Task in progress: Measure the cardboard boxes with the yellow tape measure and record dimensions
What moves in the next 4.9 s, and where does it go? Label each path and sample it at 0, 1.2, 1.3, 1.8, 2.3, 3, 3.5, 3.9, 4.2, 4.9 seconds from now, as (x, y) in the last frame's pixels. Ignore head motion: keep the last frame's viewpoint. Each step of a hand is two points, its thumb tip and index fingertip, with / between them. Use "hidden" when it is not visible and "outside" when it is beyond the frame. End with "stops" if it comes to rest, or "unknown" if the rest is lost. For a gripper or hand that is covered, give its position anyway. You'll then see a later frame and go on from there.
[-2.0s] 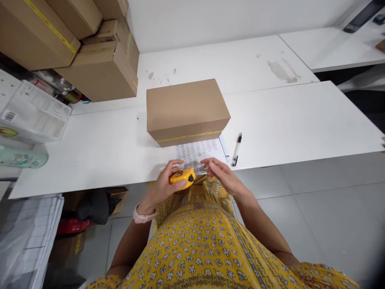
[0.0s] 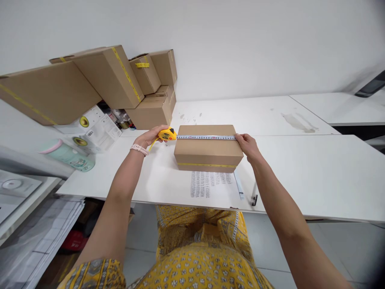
yellow tape measure: (167, 135) (206, 193) (213, 184) (218, 184) (175, 172) (194, 173) (218, 191) (220, 189) (219, 189) (212, 202)
cardboard box with yellow tape stripe: (208, 147) (208, 147) (208, 147) (208, 147) (208, 147) (210, 137) (209, 136) (209, 136) (208, 136) (207, 149)
left hand: (170, 128)/(171, 133) (209, 191)/(211, 182) (216, 181)/(217, 178) (222, 176)/(224, 177) (180, 172)/(172, 164) (199, 176)/(195, 161) (226, 193)/(221, 180) (227, 194)/(220, 179) (226, 194)/(219, 178) (219, 213)/(210, 189)
right hand: (234, 134)/(236, 139) (220, 119)/(221, 126) (215, 118)/(214, 125) (212, 124)/(214, 129) (253, 138)/(245, 141) (233, 114)/(228, 121) (231, 117)/(218, 113) (229, 118)/(216, 115) (227, 119)/(217, 115) (230, 160)/(219, 152)

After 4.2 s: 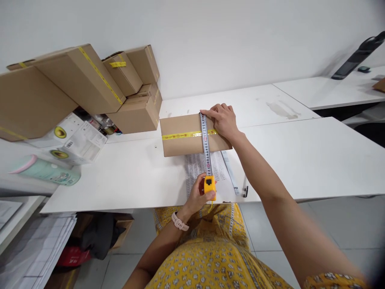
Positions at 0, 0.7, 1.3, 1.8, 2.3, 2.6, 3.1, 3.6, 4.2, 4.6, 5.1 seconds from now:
yellow tape measure: (209, 187) (204, 200) (210, 221) (181, 177) (174, 144) stops
cardboard box with yellow tape stripe: (195, 134) (195, 148) (195, 144) stops
black and white pen: (245, 187) (245, 187) (245, 187) (247, 180) (267, 191) (250, 201) (234, 178) stops
left hand: (215, 192)/(209, 176) (212, 210)/(202, 188) (216, 239)/(206, 199) (190, 191)/(175, 166) (198, 184)/(201, 174) (216, 207)/(215, 191) (222, 206)/(217, 189) stops
right hand: (211, 115)/(201, 112) (218, 157)/(207, 149) (244, 170)/(242, 161) (249, 171)/(256, 169) (260, 180)/(253, 173) (241, 190)/(236, 195) (215, 174)/(218, 180) stops

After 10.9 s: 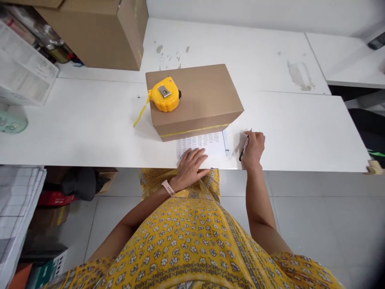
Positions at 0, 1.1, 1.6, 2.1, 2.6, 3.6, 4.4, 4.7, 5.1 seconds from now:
yellow tape measure: (165, 95) (196, 127) (181, 121) (115, 95) (128, 95) (178, 145) (193, 149) (191, 147) (194, 157)
left hand: (209, 168)/(207, 157) (210, 126)/(200, 113) (189, 122)/(178, 103) (110, 79)/(112, 88) (123, 82)/(127, 89) (176, 147)/(181, 132) (205, 169)/(195, 135) (202, 164)/(189, 131) (201, 163)/(197, 146)

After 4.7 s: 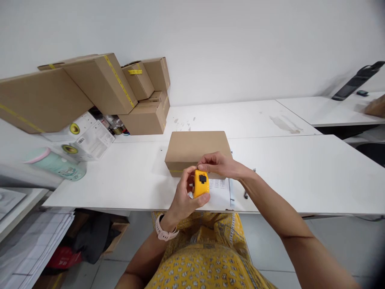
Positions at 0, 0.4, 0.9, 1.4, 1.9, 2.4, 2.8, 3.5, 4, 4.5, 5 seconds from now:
yellow tape measure: (202, 184) (205, 194) (200, 194) (199, 194) (170, 190) (159, 159) (184, 176) (206, 195) (209, 193) (208, 195) (195, 199)
cardboard box with yellow tape stripe: (198, 153) (198, 153) (198, 153) (198, 153) (198, 153) (200, 153) (201, 141) (200, 139) (199, 139) (200, 140) (203, 149)
left hand: (209, 195)/(199, 170) (207, 191)/(206, 181) (200, 188)/(206, 188) (200, 186)/(205, 186) (177, 191)/(175, 176) (159, 158)/(159, 150) (186, 180)/(182, 164) (211, 196)/(205, 183) (215, 200)/(207, 183) (213, 202)/(204, 185) (201, 207)/(189, 188)
right hand: (197, 169)/(199, 172) (200, 118)/(206, 126) (216, 134)/(211, 142) (199, 129)/(204, 132) (232, 117)/(224, 125) (224, 139)/(225, 137) (219, 120)/(214, 124) (213, 125)/(204, 119) (213, 123)/(204, 120) (212, 124)/(206, 118) (207, 157)/(209, 145)

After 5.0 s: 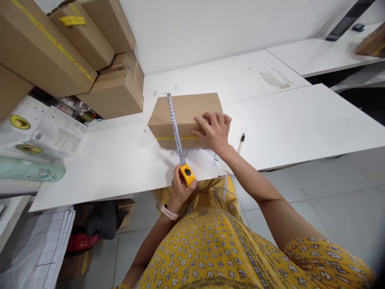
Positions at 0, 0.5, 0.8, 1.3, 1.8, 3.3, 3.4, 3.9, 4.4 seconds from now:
yellow tape measure: (187, 174) (174, 157) (188, 186) (194, 155) (179, 101) stops
cardboard box with yellow tape stripe: (186, 120) (191, 112) stops
black and white pen: (241, 144) (241, 144) (241, 144) (241, 144) (241, 144) (248, 144) (249, 146) (234, 150) (211, 146)
printed paper record sheet: (196, 158) (196, 158) (196, 158) (196, 158) (199, 149) (198, 156) stops
left hand: (195, 180)/(180, 165) (182, 169)/(173, 150) (185, 201)/(194, 174) (196, 166)/(196, 137) (182, 129)/(170, 99) (167, 130)/(150, 120) (170, 129)/(154, 119) (212, 187)/(213, 173) (215, 178)/(216, 167)
right hand: (192, 130)/(194, 116) (219, 146)/(216, 141) (283, 133)/(278, 121) (218, 156)/(215, 149) (206, 156)/(208, 152) (237, 148)/(243, 140) (242, 148)/(245, 141) (241, 149)/(240, 146) (227, 146)/(221, 155)

